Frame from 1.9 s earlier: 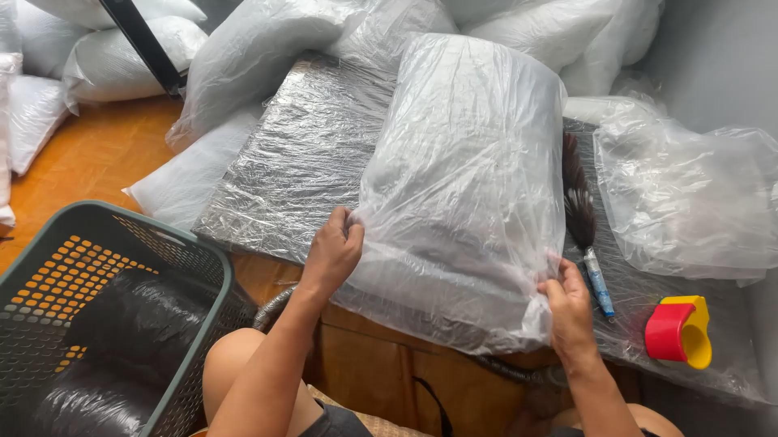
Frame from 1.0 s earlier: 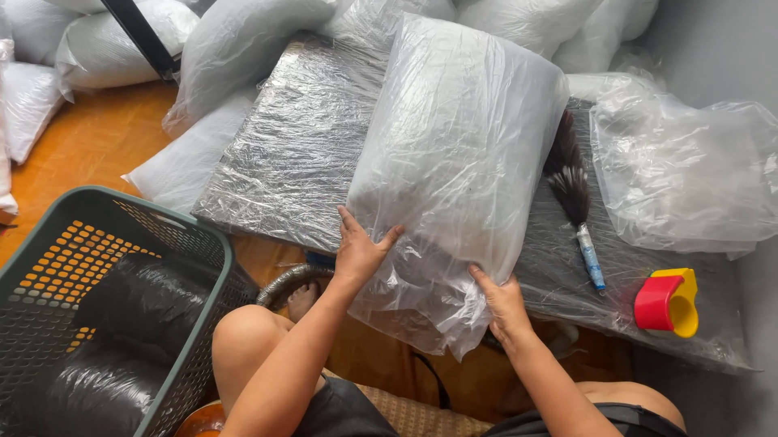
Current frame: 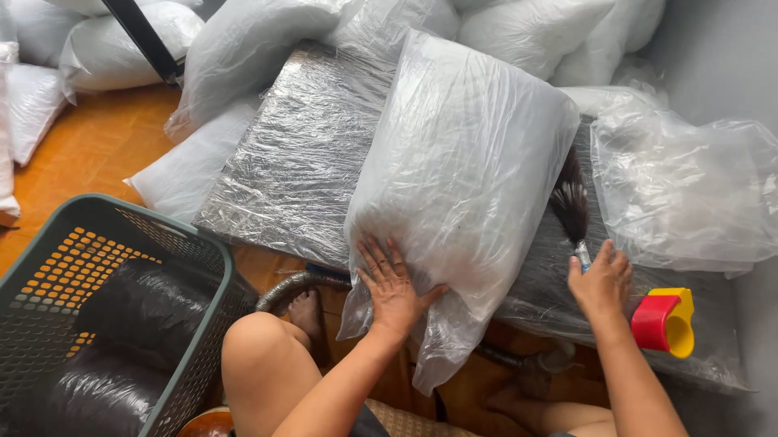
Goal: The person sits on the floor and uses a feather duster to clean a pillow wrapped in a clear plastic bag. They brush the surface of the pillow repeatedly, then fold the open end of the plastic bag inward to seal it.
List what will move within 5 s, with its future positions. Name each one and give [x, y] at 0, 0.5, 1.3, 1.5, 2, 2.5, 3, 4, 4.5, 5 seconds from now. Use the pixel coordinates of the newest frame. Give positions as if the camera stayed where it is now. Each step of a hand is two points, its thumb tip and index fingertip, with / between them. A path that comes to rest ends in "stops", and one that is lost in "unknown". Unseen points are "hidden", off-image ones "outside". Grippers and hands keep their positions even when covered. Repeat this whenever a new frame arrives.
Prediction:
white pillow in clear plastic bag: [459, 180] [457, 180] [458, 169] [448, 198] [447, 198] [447, 196] [450, 189] [461, 196] [456, 192] [454, 193]
dark feather duster with blue handle: [573, 216] [597, 199] [427, 256] [510, 172] [448, 147] [608, 161] [439, 292] [469, 238] [531, 152] [469, 111]
left hand: [448, 293]/[387, 238] [436, 291]/[362, 251] [403, 319]/[390, 277] [393, 330]/[373, 295] [432, 281]/[368, 224] [426, 283]/[363, 227] [326, 205]/[315, 203] [369, 217]/[355, 237] [392, 231]/[355, 198] [435, 277]/[407, 282]
right hand: [572, 258]/[611, 243] [595, 259]/[601, 262] [503, 302]/[503, 276] [570, 233]/[579, 226] [519, 166]/[532, 164] [616, 195]/[623, 205] [521, 329]/[528, 316] [540, 298]/[545, 291] [577, 215]/[592, 220] [525, 144]/[540, 147]

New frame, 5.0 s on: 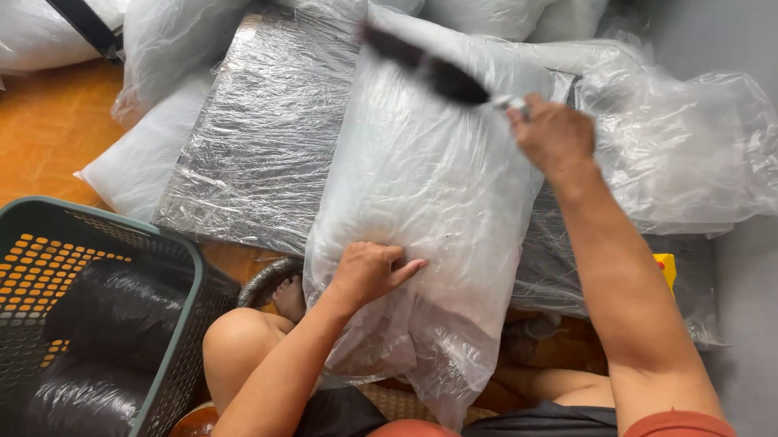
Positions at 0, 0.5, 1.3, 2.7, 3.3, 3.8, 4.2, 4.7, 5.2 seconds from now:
white pillow in clear plastic bag: [435, 172] [431, 171] [443, 172] [442, 174] [456, 161] [416, 156] [421, 163] [417, 164] [414, 167]
dark feather duster with blue handle: [447, 80] [553, 103] [446, 284] [586, 189] [586, 189] [586, 189] [586, 189] [583, 179] [409, 334]
left hand: [420, 264]/[392, 270] [415, 265]/[386, 275] [286, 184]/[297, 192] [374, 233]/[320, 216] [420, 228]/[412, 235] [447, 356]/[440, 345] [440, 366]/[446, 332] [355, 312]/[298, 258] [309, 277]/[255, 237]
right hand: [510, 115]/[526, 116] [581, 168]/[593, 173] [525, 336]/[526, 316] [506, 265]/[497, 261] [378, 246]/[421, 158] [386, 253]/[391, 216] [532, 244]/[518, 239] [588, 239]/[595, 234] [499, 334]/[489, 315]

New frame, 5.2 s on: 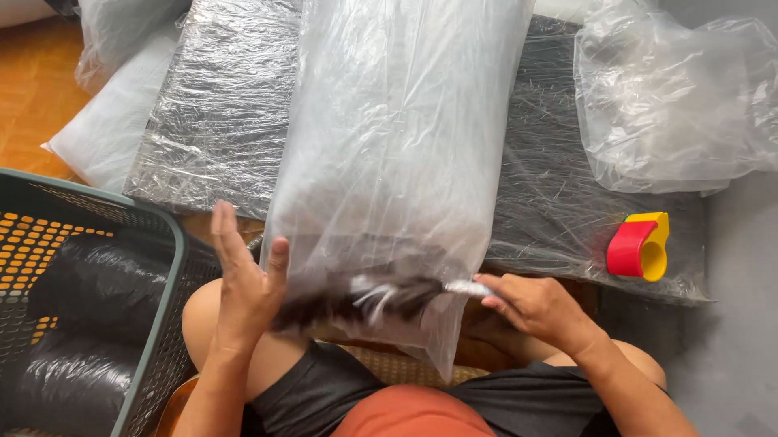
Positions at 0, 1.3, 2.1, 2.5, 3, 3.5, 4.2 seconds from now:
white pillow in clear plastic bag: [396, 121] [398, 106] [396, 107] [394, 127] [399, 125] [397, 128] [402, 124]
dark feather duster with blue handle: [395, 297] [376, 133] [487, 27] [408, 302] [515, 202] [523, 168] [556, 116]
left hand: [288, 241]/[228, 202] [424, 233]/[376, 176] [419, 233]/[370, 174] [273, 205]/[245, 180] [279, 218]/[257, 212] [409, 265]/[358, 221] [408, 236]/[346, 191]
right hand: [487, 296]/[477, 277] [470, 130]/[444, 105] [534, 89]/[553, 105] [489, 316]/[509, 309] [540, 298]/[553, 308] [516, 265]/[526, 254] [558, 166]/[563, 165]

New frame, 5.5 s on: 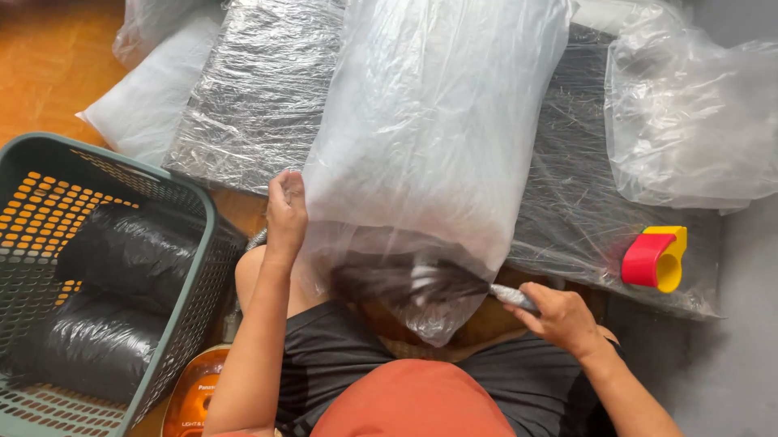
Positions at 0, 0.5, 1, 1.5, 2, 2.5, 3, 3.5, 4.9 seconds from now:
white pillow in clear plastic bag: [432, 115] [439, 97] [477, 138] [468, 137] [463, 136] [460, 140] [467, 138] [473, 133] [474, 120]
dark feather duster with blue handle: [438, 282] [544, 129] [513, 198] [607, 113] [531, 87] [607, 29] [445, 309] [552, 204] [451, 259]
left hand: [297, 176]/[286, 170] [355, 166]/[336, 163] [391, 186]/[352, 150] [460, 228]/[420, 173] [460, 229]/[422, 176] [458, 232]/[418, 177] [306, 192]/[303, 176] [349, 198]/[327, 193] [337, 224]/[317, 211]
right hand: [514, 309]/[523, 293] [485, 224]/[502, 230] [543, 289]/[535, 300] [581, 215]/[589, 198] [555, 158]/[568, 148] [594, 85]/[622, 87] [521, 338]/[543, 339] [547, 299]/[546, 305] [525, 302]/[536, 305]

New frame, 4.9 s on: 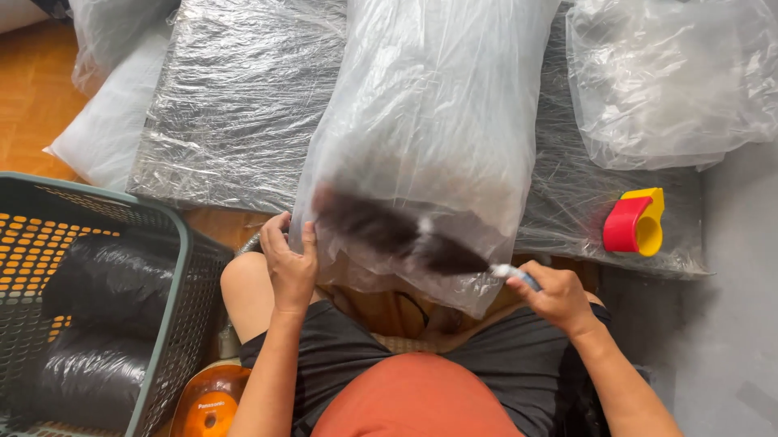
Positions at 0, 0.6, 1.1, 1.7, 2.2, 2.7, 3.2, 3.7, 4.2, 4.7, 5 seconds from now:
white pillow in clear plastic bag: [432, 103] [429, 85] [426, 91] [422, 95] [421, 91] [426, 97] [434, 95] [434, 90] [431, 84] [425, 94] [423, 102]
dark feather duster with blue handle: [432, 246] [480, 141] [569, 133] [507, 168] [491, 156] [572, 97] [626, 36] [355, 108] [336, 131] [503, 65] [447, 220]
left hand: [308, 224]/[287, 214] [322, 244]/[315, 238] [401, 268]/[397, 251] [456, 285]/[415, 233] [432, 238]/[403, 204] [444, 201]/[396, 149] [442, 202]/[396, 152] [439, 201]/[395, 153] [439, 201]/[395, 154] [441, 202]/[397, 154] [390, 204]/[339, 163]
right hand: [508, 281]/[520, 282] [495, 231]/[508, 232] [526, 222]/[540, 235] [463, 272]/[471, 276] [510, 252]/[515, 236] [583, 182]/[583, 177] [626, 88]/[641, 81] [432, 121]/[423, 100] [415, 133]/[409, 112] [543, 147]/[556, 158] [507, 290]/[520, 289]

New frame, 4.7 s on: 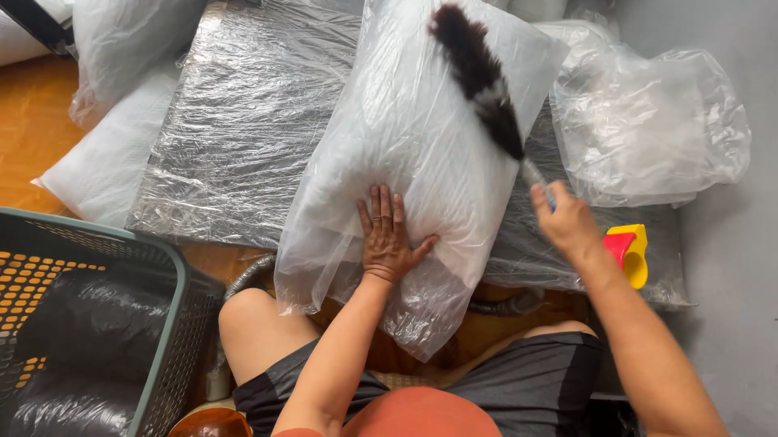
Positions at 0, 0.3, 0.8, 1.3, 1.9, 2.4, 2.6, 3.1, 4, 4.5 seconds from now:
white pillow in clear plastic bag: [425, 140] [425, 148] [433, 143] [439, 145] [430, 151] [454, 172] [442, 167] [440, 159] [436, 119] [438, 149]
dark feather duster with blue handle: [496, 115] [447, 257] [435, 297] [560, 195] [548, 200] stops
left hand: [439, 239]/[398, 194] [393, 243]/[345, 204] [321, 213]/[291, 205] [338, 237]/[316, 230] [365, 288]/[361, 297] [410, 368]/[433, 347] [421, 318]/[420, 288] [368, 263]/[369, 262] [366, 267]/[354, 243] [363, 303]/[356, 278]
right hand: [534, 188]/[545, 198] [504, 326]/[516, 324] [499, 335]/[507, 333] [551, 255]/[584, 244] [477, 320]/[490, 316] outside/[450, 419] [440, 345]/[459, 306] [482, 307]/[472, 292] [494, 225]/[500, 205] [528, 351]/[503, 349]

